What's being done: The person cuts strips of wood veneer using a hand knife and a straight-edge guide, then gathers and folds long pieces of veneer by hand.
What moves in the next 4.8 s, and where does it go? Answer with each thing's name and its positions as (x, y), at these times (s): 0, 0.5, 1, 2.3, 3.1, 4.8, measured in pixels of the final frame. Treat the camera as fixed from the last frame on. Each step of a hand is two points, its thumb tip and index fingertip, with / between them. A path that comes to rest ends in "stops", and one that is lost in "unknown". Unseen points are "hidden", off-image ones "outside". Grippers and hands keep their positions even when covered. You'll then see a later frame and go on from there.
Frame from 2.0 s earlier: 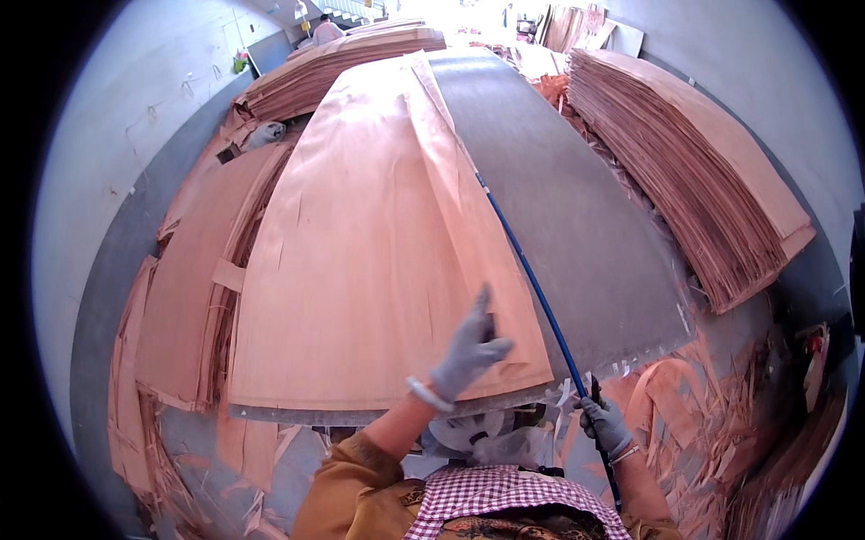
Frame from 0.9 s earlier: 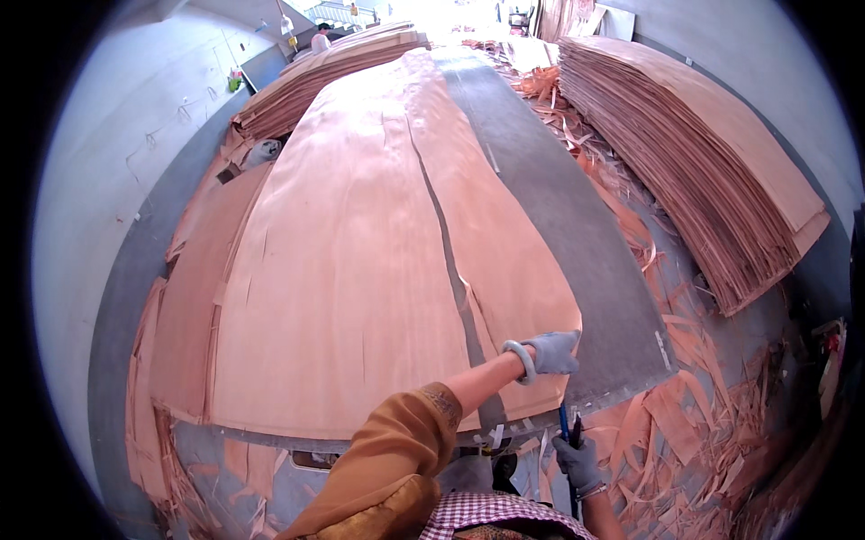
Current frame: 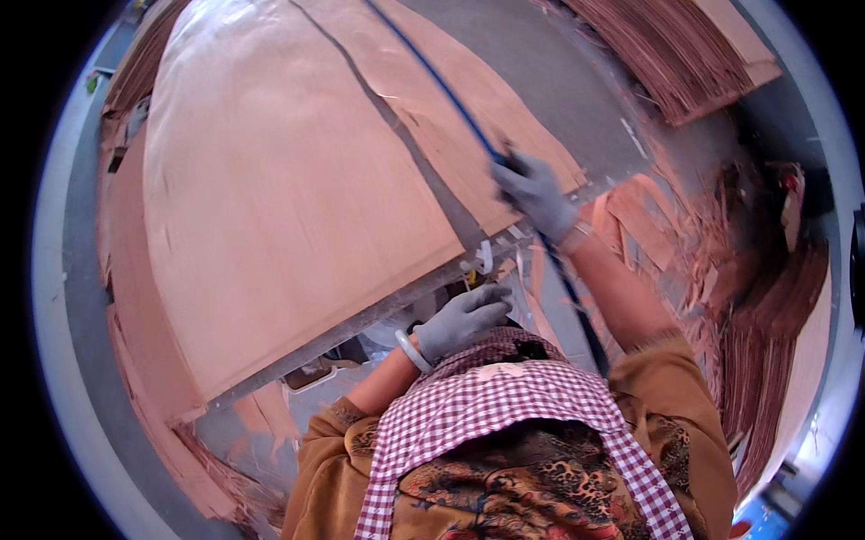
long blue pole: (430, 70) (297, 125) (269, 65) stops
black hand knife: (511, 157) (608, 210) (583, 227) (212, 327) (189, 334) (173, 298)
large split veneer sheet: (311, 155) (311, 155) (311, 155) (135, 358) (134, 325) (136, 297)
short white tape strip: hidden hidden (561, 236) (213, 338) (196, 346) (177, 307)
left hand: (499, 311)/(510, 298) (359, 244)/(364, 242) (318, 308)/(306, 298) (210, 374)/(197, 367) (204, 368)/(197, 367) (187, 339)/(177, 328)
right hand: (492, 166)/(496, 179) (592, 220)/(586, 219) (568, 241)/(563, 235) (215, 338)/(218, 334) (195, 342)/(196, 339) (177, 305)/(180, 303)

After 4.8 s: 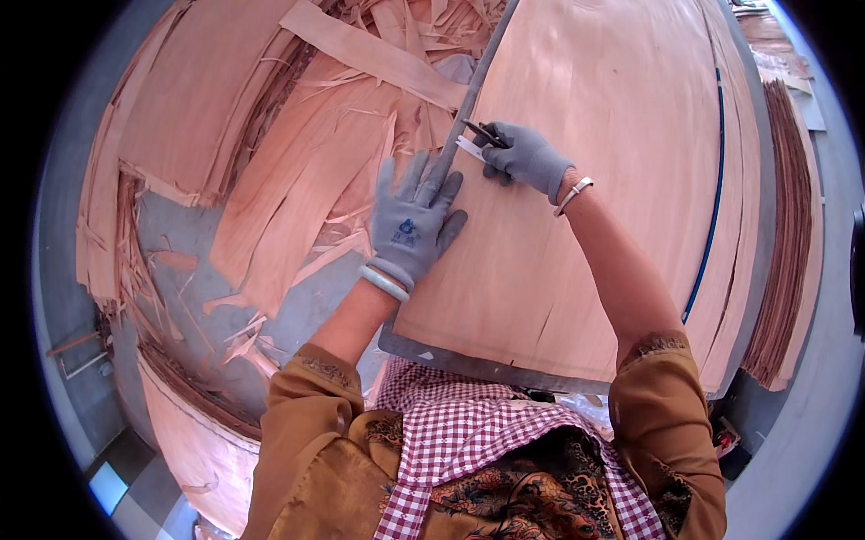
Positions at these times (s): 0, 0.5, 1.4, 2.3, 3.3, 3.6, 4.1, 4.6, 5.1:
black hand knife: (485, 135) (485, 135) (468, 152) (688, 399) (657, 433) (698, 407) (716, 354) (702, 353) (672, 394)
short white tape strip: (469, 147) (467, 149) hidden (695, 409) hidden hidden (723, 370) (710, 365) (710, 362)
left hand: (457, 213)/(454, 178) (450, 209)/(445, 177) (450, 199)/(461, 154) (600, 381)/(620, 367) (713, 368)/(713, 359) (696, 367)/(708, 358) (694, 365)/(704, 354) (691, 373)/(701, 357) (678, 387)/(690, 369)
right hand: (484, 153)/(481, 152) (487, 156)/(483, 157) (473, 168)/(478, 172) (681, 404)/(683, 385) (654, 436)/(649, 431) (694, 408)/(689, 405) (712, 360)/(707, 359) (696, 362)/(692, 361) (670, 395)/(667, 388)

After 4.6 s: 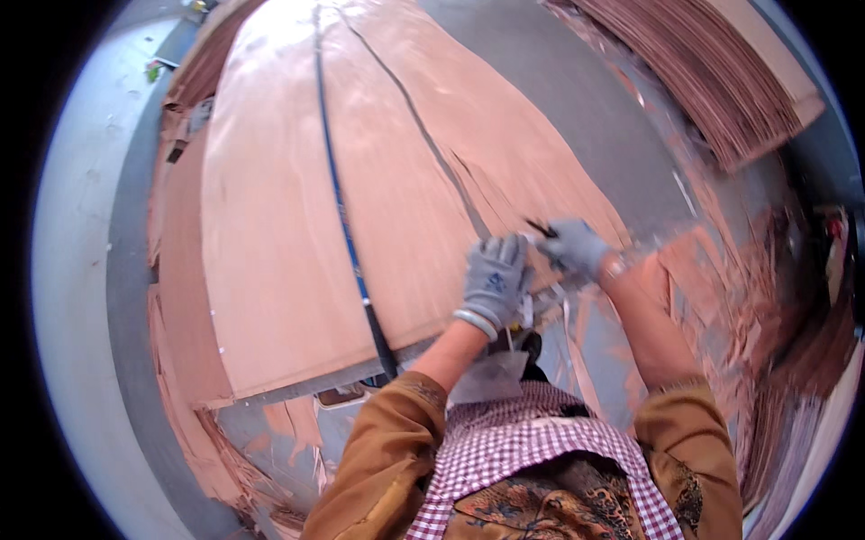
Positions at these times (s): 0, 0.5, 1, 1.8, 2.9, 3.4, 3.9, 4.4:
black hand knife: (543, 229) (543, 317) (550, 306) (659, 246) (731, 319) (772, 338) (791, 296) (760, 175)
long white tape strip: (527, 310) (527, 310) (529, 306) (634, 257) (689, 334) (731, 360) (791, 288) (762, 173)
left hand: (526, 274)/(518, 242) (514, 310)/(512, 273) (514, 306)/(516, 271) (511, 307)/(516, 276) (538, 373)/(551, 348) (599, 358)/(609, 334) (640, 229)/(628, 197) (616, 238)/(591, 204)
right hand: (537, 249)/(546, 250) (533, 323)/(528, 317) (536, 320)/(531, 320) (643, 261)/(634, 248) (722, 313)/(720, 293) (763, 338)/(755, 319) (785, 300)/(780, 291) (760, 181)/(755, 176)

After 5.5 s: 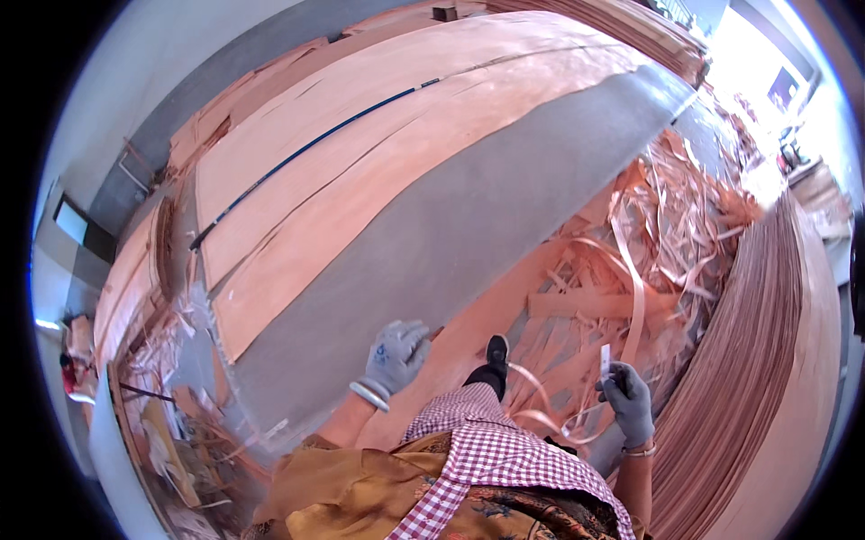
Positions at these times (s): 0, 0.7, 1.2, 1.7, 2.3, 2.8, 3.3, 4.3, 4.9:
black hand knife: (618, 378) (651, 141) (508, 86) (429, 118) (328, 180) (343, 181) (431, 106) (445, 112) (563, 71)
large split veneer sheet: (351, 142) (351, 142) (361, 173) (355, 184) (358, 185) (398, 176) (437, 127) stops
long white tape strip: (604, 367) (639, 145) (505, 97) (459, 120) (375, 193) (388, 191) (452, 131) (473, 145) (578, 86)
left hand: (426, 348)/(424, 334) (385, 216)/(360, 210) (357, 224)/(332, 222) (350, 218)/(326, 214) (338, 212)/(324, 205) (340, 206)/(330, 191) (381, 156)/(375, 144) (426, 137)/(422, 122) (488, 105)/(478, 93)
right hand: (607, 380)/(606, 370) (650, 149)/(645, 146) (508, 91)/(506, 93) (430, 122)/(430, 128) (336, 188)/(336, 189) (351, 187)/(354, 190) (434, 116)/(436, 117) (452, 118)/(454, 124) (563, 76)/(561, 80)

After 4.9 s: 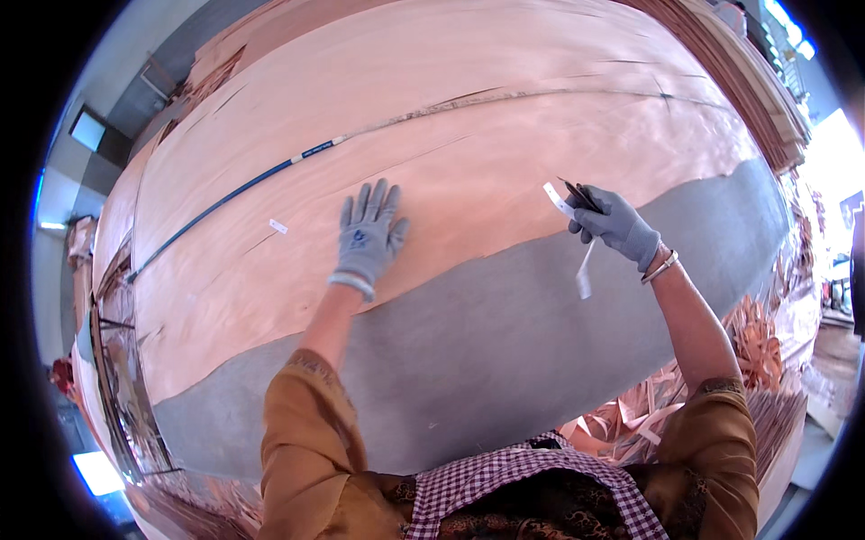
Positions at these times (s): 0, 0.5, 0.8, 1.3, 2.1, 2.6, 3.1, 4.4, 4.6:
black hand knife: (580, 197) (464, 135) (452, 141) (528, 175) (601, 114) (605, 145) (651, 99) (587, 58) (580, 72)
long white tape strip: (589, 250) (491, 182) (482, 188) (510, 182) (591, 121) (596, 144) (642, 105) (575, 62) (571, 81)
left hand: (398, 224)/(390, 190) (415, 208)/(405, 178) (440, 176)/(438, 151) (442, 172)/(445, 149) (577, 138)/(577, 118) (590, 141)/(591, 124) (605, 111)/(598, 90) (541, 106)/(537, 102) (549, 97)/(546, 88)
right hand: (569, 214)/(566, 213) (461, 150)/(462, 153) (457, 159)/(465, 162) (522, 195)/(522, 198) (595, 129)/(594, 132) (613, 149)/(613, 153) (649, 110)/(645, 109) (586, 72)/(583, 74) (582, 84)/(579, 86)

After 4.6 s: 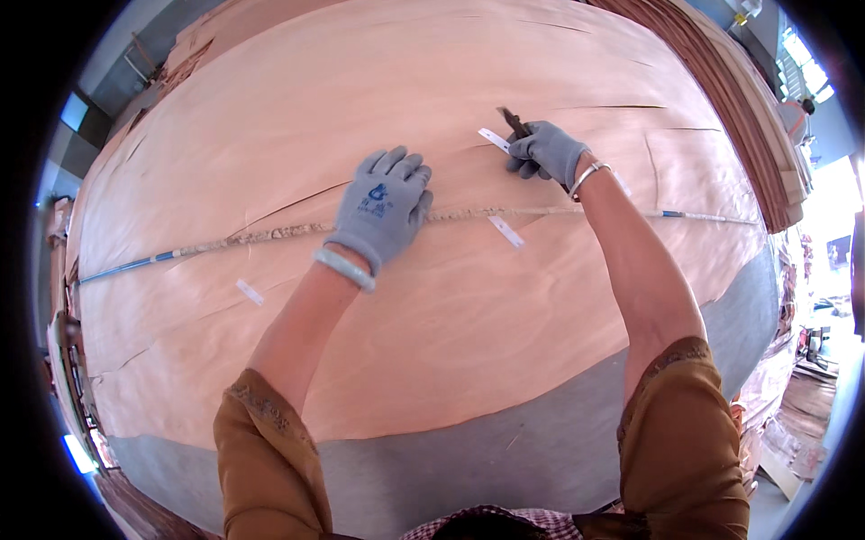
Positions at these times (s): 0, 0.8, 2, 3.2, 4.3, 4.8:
black hand knife: (515, 126) (519, 125) (340, 177) (542, 529) outside (699, 472)
left hand: (427, 191)/(430, 170) (514, 162)/(510, 147) (309, 238)/(303, 215) (399, 415)/(400, 378) (615, 439)/(631, 414) (734, 387)/(739, 380)
right hand: (513, 148)/(511, 148) (511, 140)/(517, 144) (353, 206)/(356, 194) (534, 535)/(534, 517) outside (694, 474)/(693, 474)

